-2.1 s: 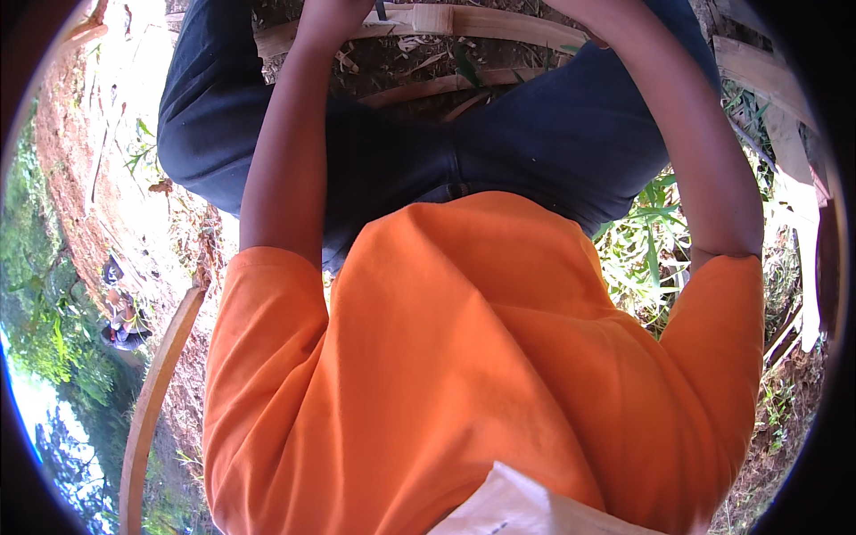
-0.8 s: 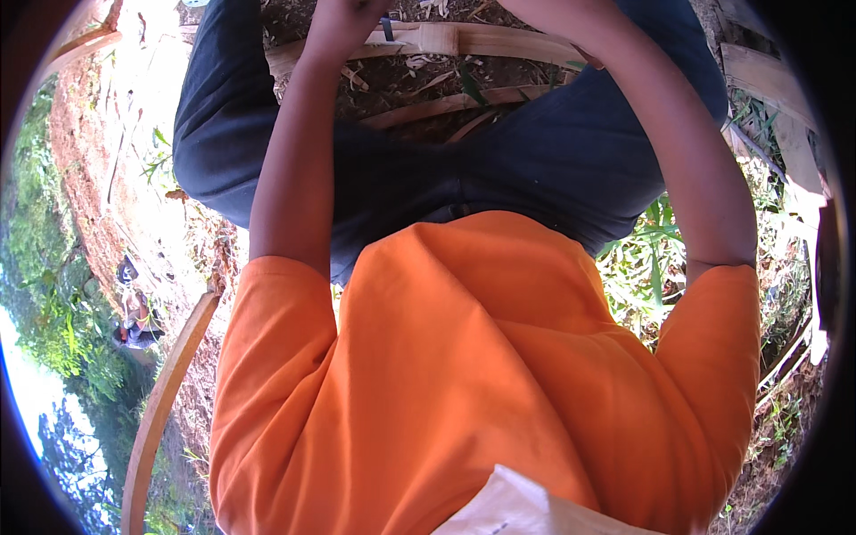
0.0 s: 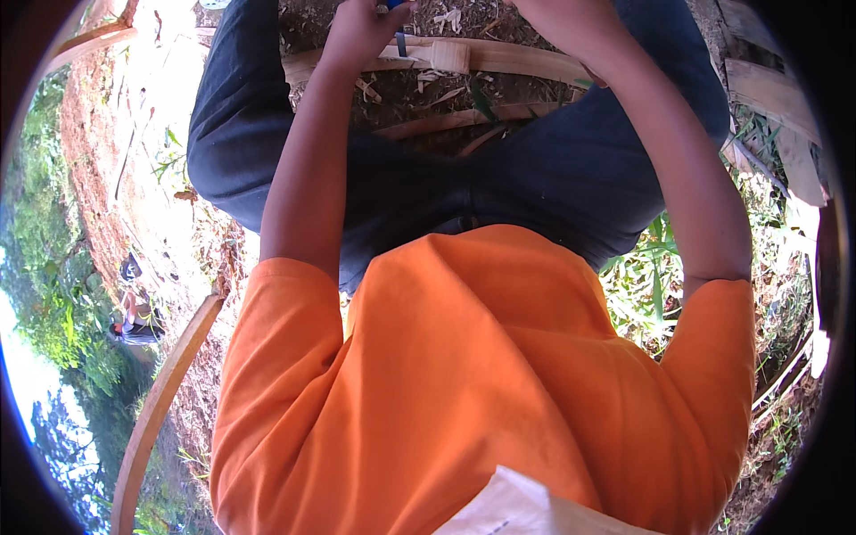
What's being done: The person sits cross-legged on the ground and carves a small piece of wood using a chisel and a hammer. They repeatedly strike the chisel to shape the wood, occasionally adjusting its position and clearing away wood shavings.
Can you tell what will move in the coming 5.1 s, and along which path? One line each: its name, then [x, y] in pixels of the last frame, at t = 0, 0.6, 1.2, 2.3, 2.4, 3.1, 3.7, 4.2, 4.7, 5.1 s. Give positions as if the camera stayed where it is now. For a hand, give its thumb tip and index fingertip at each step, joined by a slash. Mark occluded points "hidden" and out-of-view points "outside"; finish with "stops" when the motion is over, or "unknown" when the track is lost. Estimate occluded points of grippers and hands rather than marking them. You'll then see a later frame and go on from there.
blue-handled carving tool: [397, 21] [399, 24] [383, 31] [353, 40] [354, 41] [378, 35] [380, 37] [388, 44] stops
left hand: [412, 4]/outside [418, 11]/outside [387, 10]/[379, 9] [360, 30]/[348, 31] [361, 29]/[348, 31] [384, 23]/[366, 23] [383, 22]/[366, 21] [388, 20]/[369, 17] [389, 22]/[374, 14] [391, 20]/[376, 13]
right hand: outside outside [438, 37]/[454, 4] [447, 64]/[456, 26] [448, 62]/[458, 26] [453, 60]/[461, 27] [450, 61]/[460, 30] outside outside outside

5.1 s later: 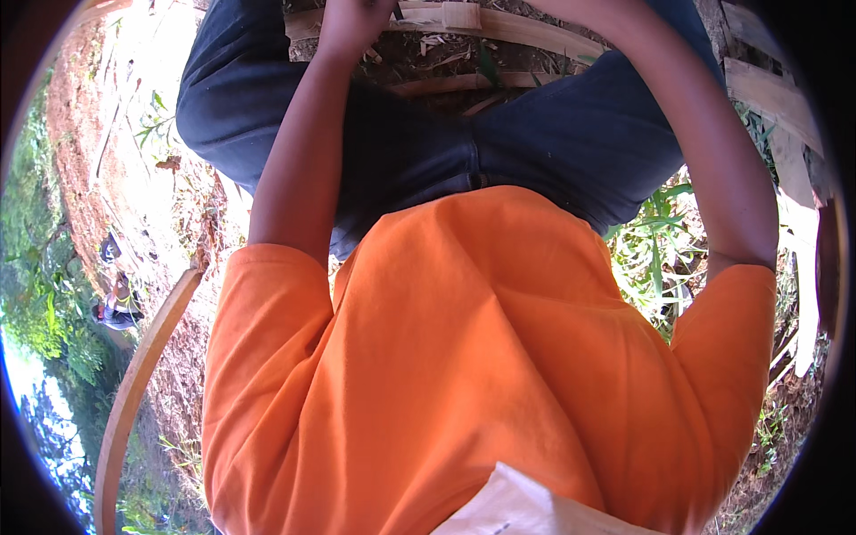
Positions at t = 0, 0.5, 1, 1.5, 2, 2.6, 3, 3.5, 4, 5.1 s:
blue-handled carving tool: [396, 9] [391, 12] [383, 4] [396, 8] [397, 7] [407, 10] [407, 10] [406, 10] [405, 11] outside
right hand: outside outside outside [482, 26]/[484, 26] [478, 27]/[481, 25] outside outside outside outside [468, 4]/[477, 8]

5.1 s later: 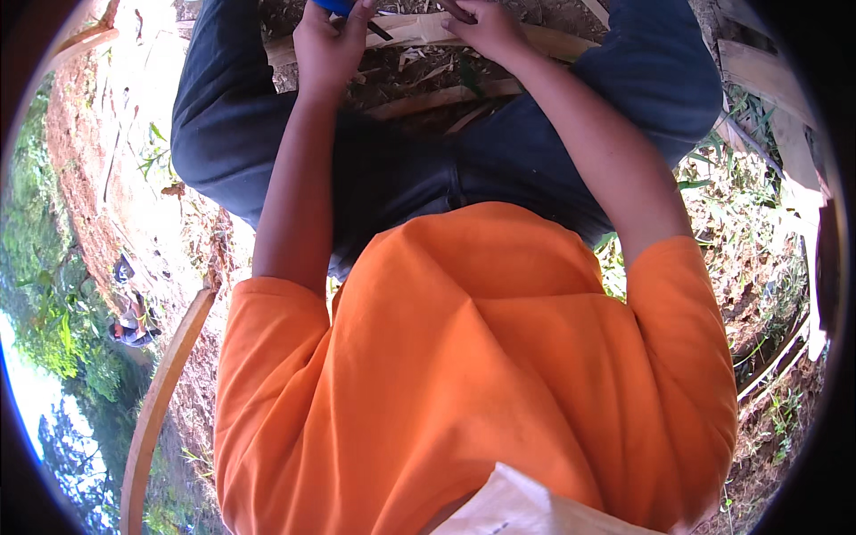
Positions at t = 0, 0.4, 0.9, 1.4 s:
blue-handled carving tool: [358, 17] [374, 18] stops
left hand: [363, 1]/[348, 5] [382, 7]/[363, 13] stops
right hand: [443, 15]/[454, 17] [445, 21]/[459, 25] [443, 20]/[460, 26] outside

